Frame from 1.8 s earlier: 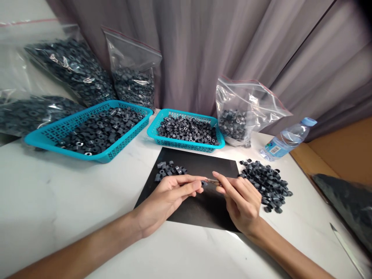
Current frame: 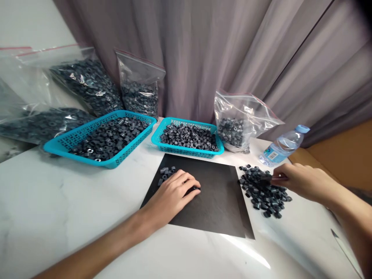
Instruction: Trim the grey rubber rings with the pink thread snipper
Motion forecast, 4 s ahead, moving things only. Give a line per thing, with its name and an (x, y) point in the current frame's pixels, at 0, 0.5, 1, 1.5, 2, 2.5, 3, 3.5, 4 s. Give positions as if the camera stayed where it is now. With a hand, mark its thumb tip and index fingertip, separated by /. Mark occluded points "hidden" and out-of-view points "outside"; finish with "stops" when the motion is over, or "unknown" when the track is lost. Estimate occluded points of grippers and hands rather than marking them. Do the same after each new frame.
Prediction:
pink thread snipper: (274, 178) (247, 164) (210, 177) (211, 175) (211, 174) (212, 175) (211, 175) stops
grey rubber ring: (196, 188) (198, 185) (198, 184) (201, 184) (200, 181) (199, 182) (198, 181) (193, 174) (190, 171)
left hand: (200, 192)/(206, 192) (200, 189)/(203, 185) (199, 188)/(202, 181) (202, 190)/(204, 181) (200, 183)/(205, 179) (200, 179)/(208, 184) (198, 178)/(206, 188) (193, 171)/(200, 181) (191, 168)/(198, 177)
right hand: (266, 177)/(277, 180) (242, 166)/(251, 170) (212, 183)/(210, 167) (214, 182)/(213, 164) (215, 181)/(211, 170) (216, 180)/(211, 171) (218, 181)/(210, 168) (218, 181)/(209, 168) (219, 185)/(207, 168)

